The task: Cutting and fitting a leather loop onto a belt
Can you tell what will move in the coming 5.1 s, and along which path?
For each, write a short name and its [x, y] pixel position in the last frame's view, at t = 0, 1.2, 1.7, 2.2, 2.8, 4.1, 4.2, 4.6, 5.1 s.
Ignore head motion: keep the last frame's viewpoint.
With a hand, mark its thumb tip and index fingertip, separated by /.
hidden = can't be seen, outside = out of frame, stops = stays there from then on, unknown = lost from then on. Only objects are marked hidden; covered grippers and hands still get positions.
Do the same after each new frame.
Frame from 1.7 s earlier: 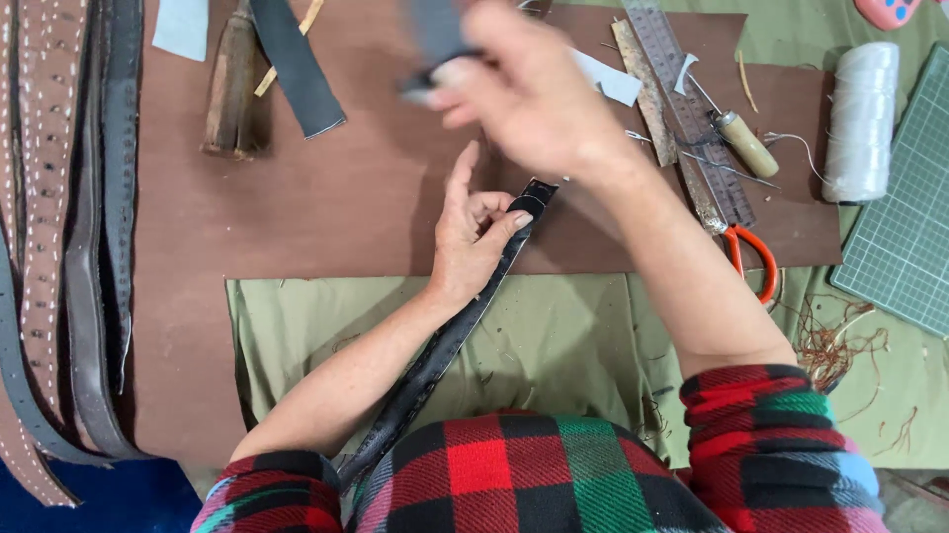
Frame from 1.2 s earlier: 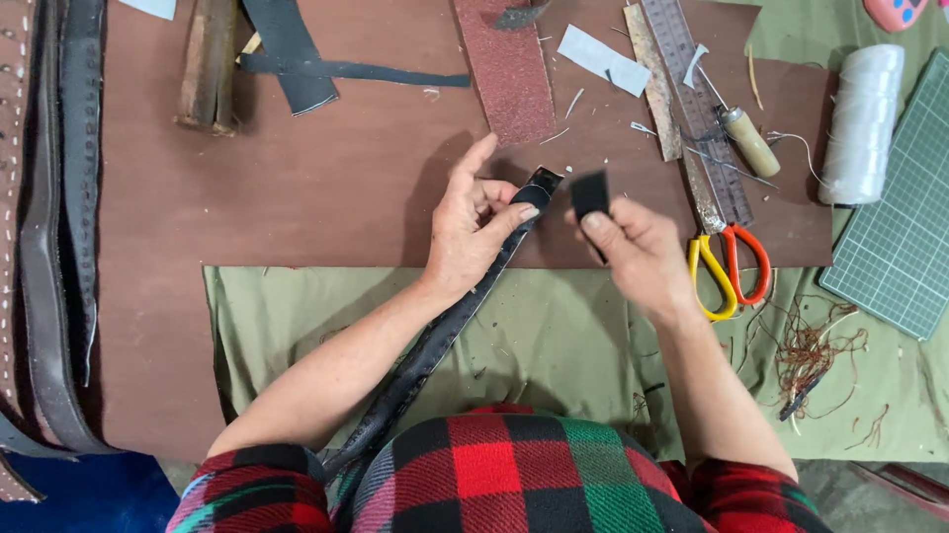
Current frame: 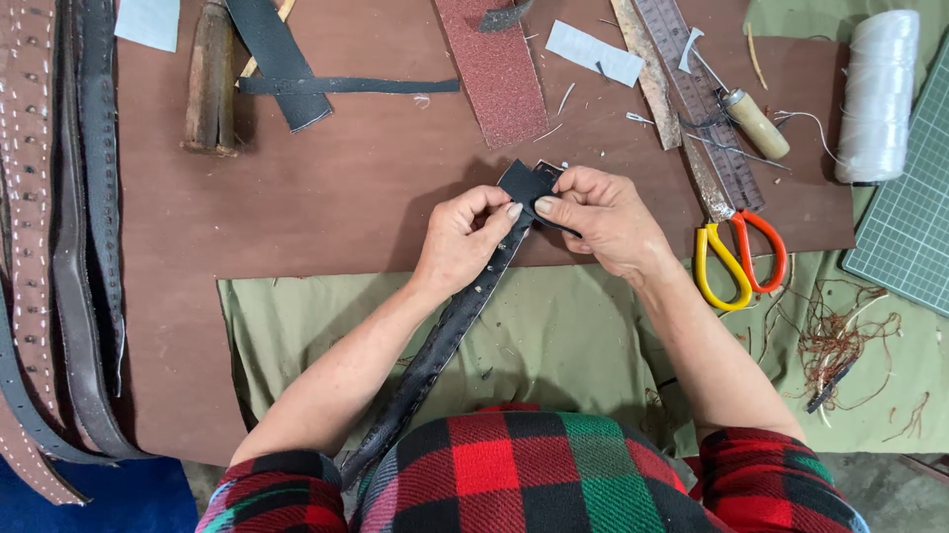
right hand: [536, 205]/[548, 199] [545, 213]/[550, 198] [559, 204]/[557, 193] [560, 206]/[552, 194] [553, 205]/[551, 194] [557, 219]/[559, 185] stops

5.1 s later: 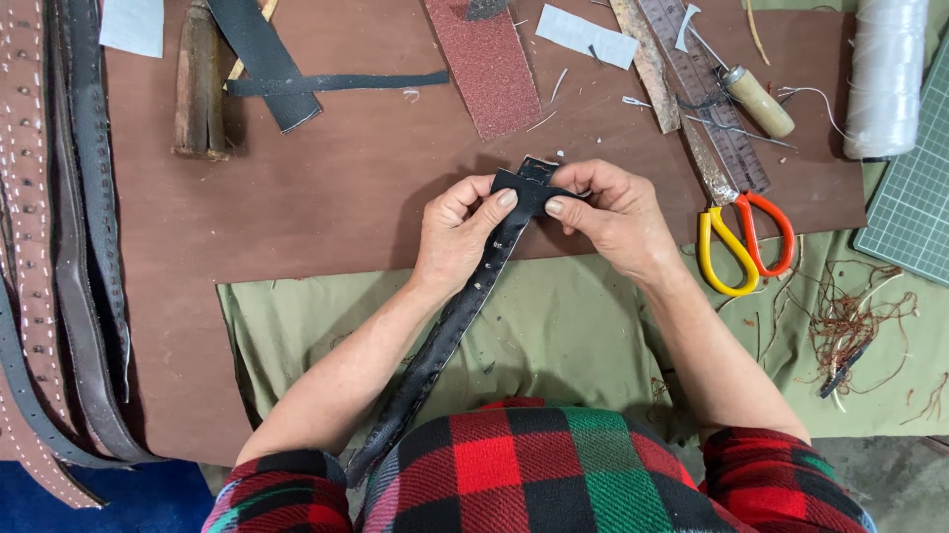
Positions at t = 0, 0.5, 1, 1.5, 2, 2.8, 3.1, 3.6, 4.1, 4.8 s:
left hand: [512, 191]/[512, 182] [511, 189]/[511, 184] [509, 190]/[508, 184] [523, 200]/[520, 189] [523, 204]/[516, 188] [523, 193]/[531, 181] [527, 195]/[533, 185] [514, 195]/[516, 184] [521, 220]/[522, 181] [517, 200]/[508, 195]
right hand: [549, 205]/[554, 179] [540, 195]/[559, 147] [547, 190]/[548, 172] [539, 203]/[548, 175] [540, 203]/[549, 179] stops

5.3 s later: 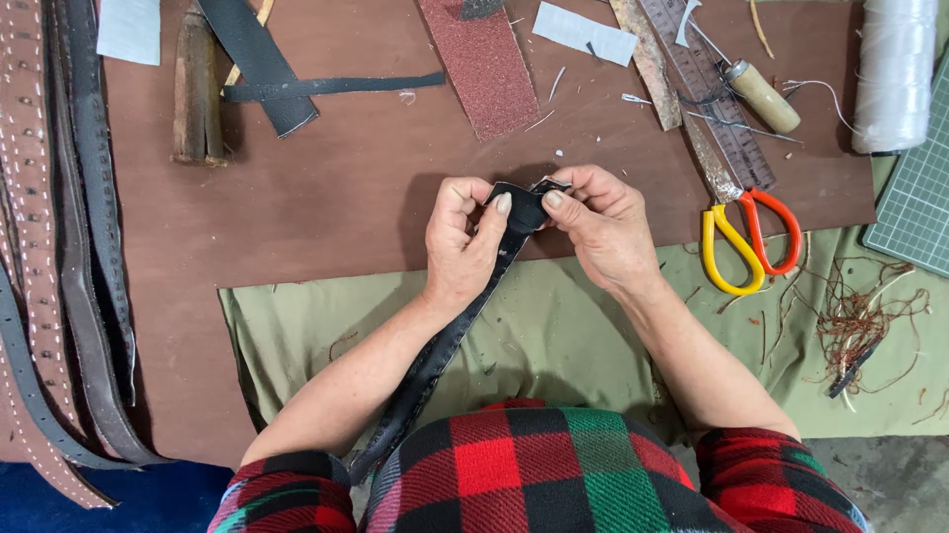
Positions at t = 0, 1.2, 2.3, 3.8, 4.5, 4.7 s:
black leather belt with punched holes: [445, 343] [462, 337] [472, 310] [483, 296] stops
short black leather strip with pale backing: [520, 207] [539, 196] [568, 135] stops
left hand: [501, 197]/[491, 198] [534, 201]/[527, 196] [573, 151]/[569, 141] [561, 145]/[562, 137] [562, 154]/[565, 145] [562, 154]/[565, 144]
right hand: [544, 194]/[548, 183] [552, 179]/[556, 157] [576, 139]/[577, 124] [599, 121]/[589, 110] [574, 145]/[580, 111] [575, 145]/[589, 111]

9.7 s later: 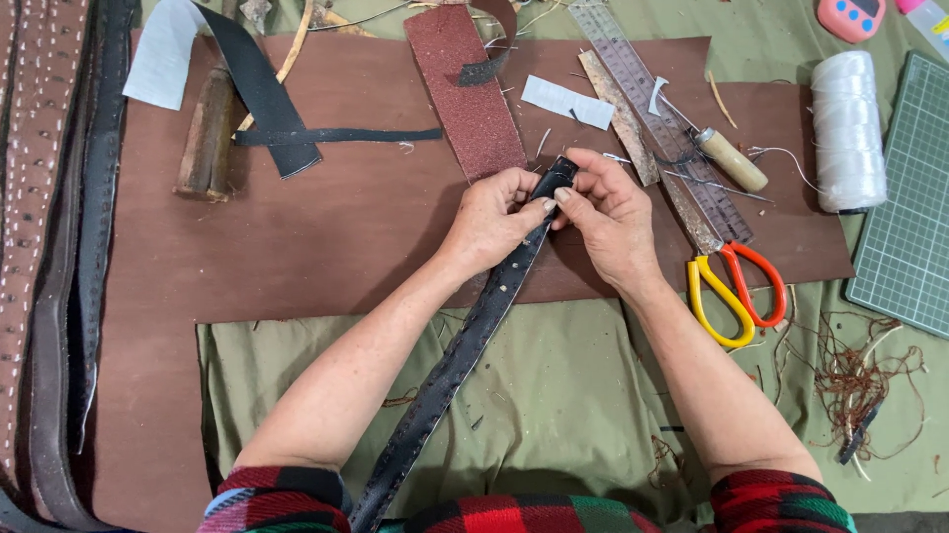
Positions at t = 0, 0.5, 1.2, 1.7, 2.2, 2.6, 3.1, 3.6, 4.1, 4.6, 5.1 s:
black leather belt with punched holes: [466, 348] [464, 340] [464, 340] [463, 343] [463, 349] [446, 324] stops
short black leather strip with pale backing: [553, 182] [553, 182] [553, 180] [566, 174] [616, 155] [590, 165] [573, 185] [556, 237] [548, 238] [572, 136] [547, 127]
left hand: [548, 202]/[554, 190] [551, 203]/[555, 182] [550, 201]/[546, 170] [549, 202]/[540, 166] [548, 203]/[540, 169] [534, 173]/[528, 140] [551, 188]/[548, 164] [544, 179]/[539, 160] [536, 177]/[533, 158] stops
right hand: [558, 190]/[570, 152] [577, 178]/[576, 149] [562, 187]/[578, 152] [593, 168]/[609, 143] [651, 149]/[662, 129] [621, 168]/[629, 142] [599, 181]/[598, 171] [583, 193]/[562, 180] [566, 222]/[569, 161] [576, 121]/[585, 103] [554, 123]/[564, 116]

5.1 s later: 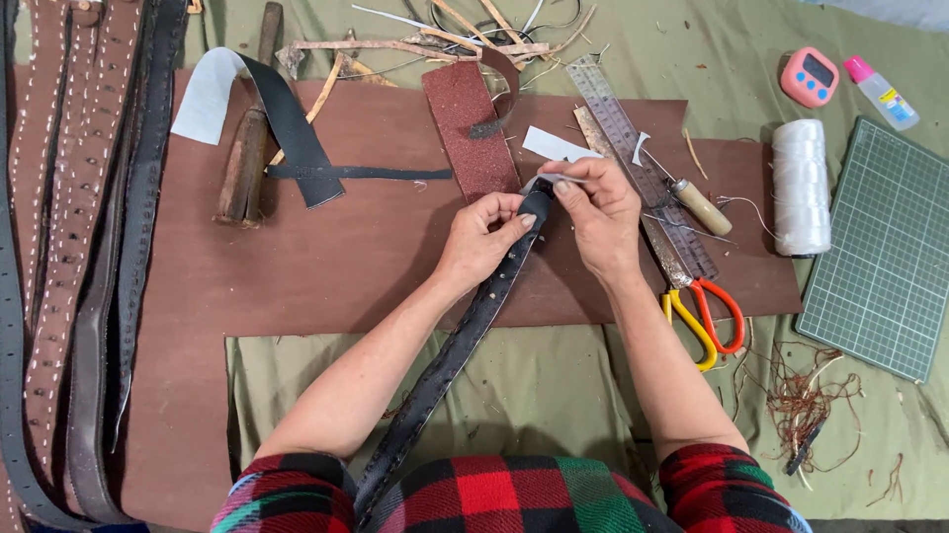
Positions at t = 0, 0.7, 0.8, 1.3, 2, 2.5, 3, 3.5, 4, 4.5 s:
short black leather strip with pale backing: [549, 182] [534, 199] [534, 199] [538, 201] [538, 197] [541, 197] [529, 194] [529, 192] [518, 183] [522, 185]
left hand: [533, 218]/[532, 206] [529, 219]/[529, 204] [532, 218]/[532, 204] [533, 221]/[528, 201] [527, 209]/[523, 196] [532, 211]/[527, 195] [525, 207]/[517, 192] [524, 207]/[514, 190] [510, 199]/[504, 181] [512, 201]/[505, 183]
right hand: [554, 179]/[563, 175] [539, 203]/[545, 189] [539, 202]/[546, 186] [539, 201]/[550, 184] [543, 198]/[554, 171] [543, 197]/[557, 172] [546, 202]/[553, 169] [542, 208]/[550, 174] [527, 217]/[540, 173] [531, 215]/[544, 177]

